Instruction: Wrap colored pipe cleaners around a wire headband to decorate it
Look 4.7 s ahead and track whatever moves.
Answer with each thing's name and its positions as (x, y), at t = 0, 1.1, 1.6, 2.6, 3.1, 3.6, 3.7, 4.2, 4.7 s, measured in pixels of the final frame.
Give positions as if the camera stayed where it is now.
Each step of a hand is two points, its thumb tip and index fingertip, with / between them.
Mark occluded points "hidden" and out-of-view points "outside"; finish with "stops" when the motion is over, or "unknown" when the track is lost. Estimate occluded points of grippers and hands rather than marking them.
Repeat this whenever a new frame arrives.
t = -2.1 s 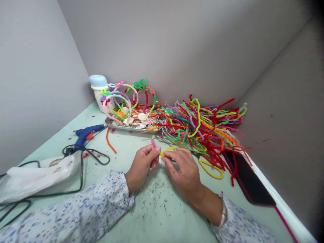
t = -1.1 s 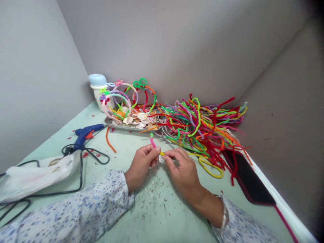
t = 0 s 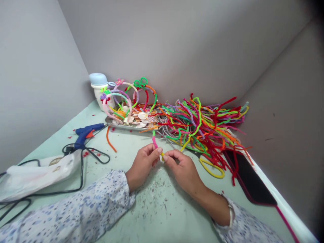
yellow pipe cleaner: (183, 148) (167, 163) (167, 165) (167, 179) (168, 170) (172, 174) (172, 174) (175, 177) (180, 173)
left hand: (163, 149)/(158, 157) (163, 148)/(158, 157) (164, 149)/(158, 157) (158, 143)/(157, 151) (160, 144)/(157, 155) stops
right hand: (166, 156)/(163, 160) (167, 155)/(166, 161) (167, 154)/(167, 164) (168, 165)/(162, 159) (167, 157)/(164, 156) stops

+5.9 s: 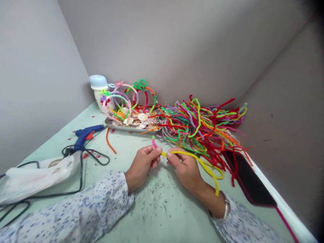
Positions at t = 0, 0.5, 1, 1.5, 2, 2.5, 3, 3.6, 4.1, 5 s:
yellow pipe cleaner: (196, 158) (193, 152) (192, 150) (193, 149) (189, 151) (182, 147) (169, 151) (165, 154) (164, 156) (165, 159)
left hand: (162, 148)/(158, 157) (162, 148)/(159, 158) (168, 154)/(164, 158) (169, 154)/(165, 158) (164, 151)/(162, 157) stops

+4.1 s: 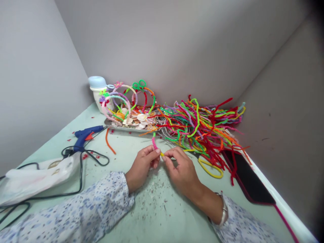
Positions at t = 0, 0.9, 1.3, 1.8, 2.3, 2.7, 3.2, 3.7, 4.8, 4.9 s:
yellow pipe cleaner: (163, 155) (164, 159) (165, 168) (166, 170) (172, 187) (169, 183) (170, 191) (186, 174) (185, 150) (185, 148)

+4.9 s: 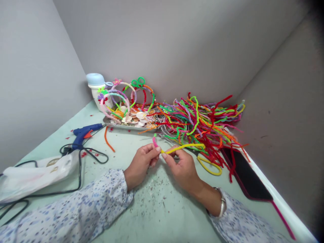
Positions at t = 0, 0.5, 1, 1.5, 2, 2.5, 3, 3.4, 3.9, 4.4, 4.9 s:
yellow pipe cleaner: (184, 146) (181, 144) (178, 143) (177, 143) (175, 140) stops

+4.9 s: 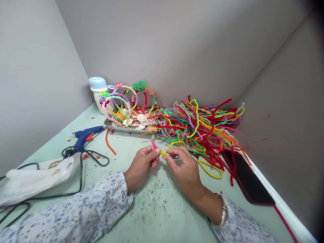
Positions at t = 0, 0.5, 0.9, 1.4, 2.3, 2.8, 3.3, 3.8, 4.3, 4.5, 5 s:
yellow pipe cleaner: (175, 142) (175, 142) (181, 150) (168, 152) (164, 162) (164, 166) (163, 166) stops
right hand: (167, 155)/(167, 154) (166, 155)/(165, 156) (166, 156)/(165, 160) (167, 155)/(165, 159) (166, 154)/(166, 163) (166, 155)/(166, 165) (165, 154)/(165, 165) (168, 156)/(166, 161) (168, 156)/(166, 160) (169, 157)/(166, 159) (169, 158)/(165, 157)

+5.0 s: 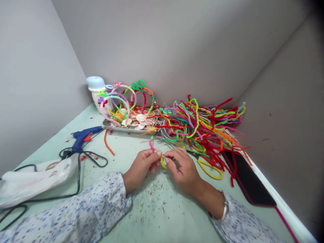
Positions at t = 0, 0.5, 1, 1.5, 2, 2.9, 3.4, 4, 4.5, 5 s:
yellow pipe cleaner: (163, 165) (164, 166) (164, 165) (165, 169) (184, 161) (183, 151) (182, 150) (179, 148) (175, 145) (175, 147)

